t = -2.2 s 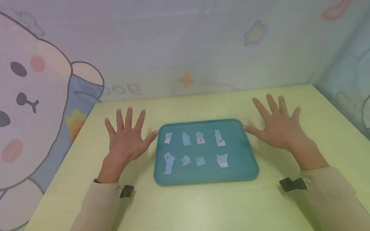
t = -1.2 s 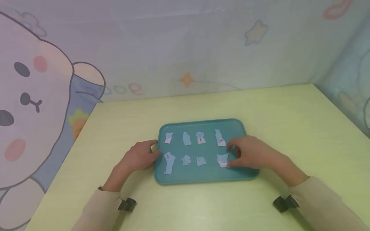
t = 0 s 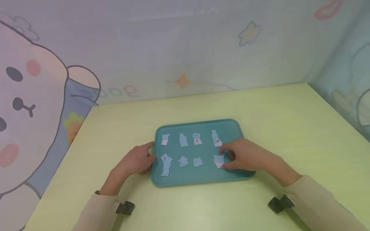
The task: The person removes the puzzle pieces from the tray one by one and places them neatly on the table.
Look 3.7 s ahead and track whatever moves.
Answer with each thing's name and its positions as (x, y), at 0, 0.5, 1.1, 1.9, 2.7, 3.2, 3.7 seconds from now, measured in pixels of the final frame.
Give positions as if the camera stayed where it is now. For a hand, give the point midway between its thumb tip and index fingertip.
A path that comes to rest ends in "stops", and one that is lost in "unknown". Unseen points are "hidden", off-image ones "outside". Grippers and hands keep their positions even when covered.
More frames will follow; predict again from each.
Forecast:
squarish blue and white puzzle piece: (219, 161) (223, 149) (236, 136) (243, 129) (247, 125) stops
left hand: (154, 148) (154, 148) (154, 148) (154, 148) (155, 148) (154, 149) (154, 157)
right hand: (218, 159) (222, 149) (234, 137) (241, 130) (244, 125) stops

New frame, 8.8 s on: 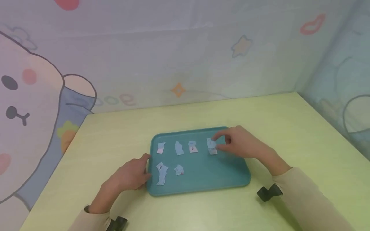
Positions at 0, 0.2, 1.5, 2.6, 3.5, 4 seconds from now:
small square blue puzzle piece: (212, 144) (222, 136) (246, 125) (251, 126) (253, 131) (253, 132)
right hand: (213, 144) (221, 137) (244, 125) (249, 125) (250, 130) (250, 130)

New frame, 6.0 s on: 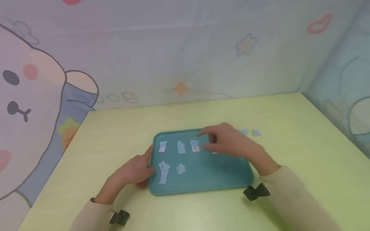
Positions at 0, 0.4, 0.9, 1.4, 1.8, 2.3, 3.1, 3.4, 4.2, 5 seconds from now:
star-like blue puzzle piece: (181, 169) (181, 169) (181, 169) (181, 169) (181, 169) (182, 169) (187, 157) (193, 149) (201, 143) (220, 127)

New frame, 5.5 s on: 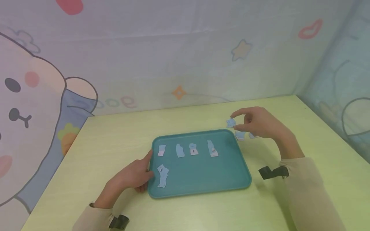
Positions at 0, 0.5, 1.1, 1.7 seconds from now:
star-like blue puzzle piece: (231, 123) (245, 118) (257, 119) (264, 126)
right hand: (229, 123) (242, 119) (252, 119) (258, 125)

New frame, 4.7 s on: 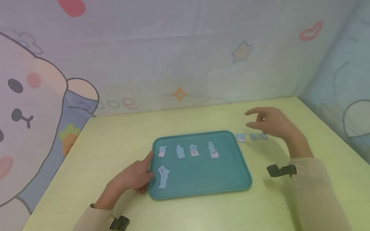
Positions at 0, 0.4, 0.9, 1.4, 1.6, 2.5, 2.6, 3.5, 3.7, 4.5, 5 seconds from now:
long jagged blue puzzle piece: (164, 176) (164, 176) (164, 176) (164, 176) (164, 176) (164, 176) (164, 176) (163, 175) (162, 174) (164, 166) (171, 155)

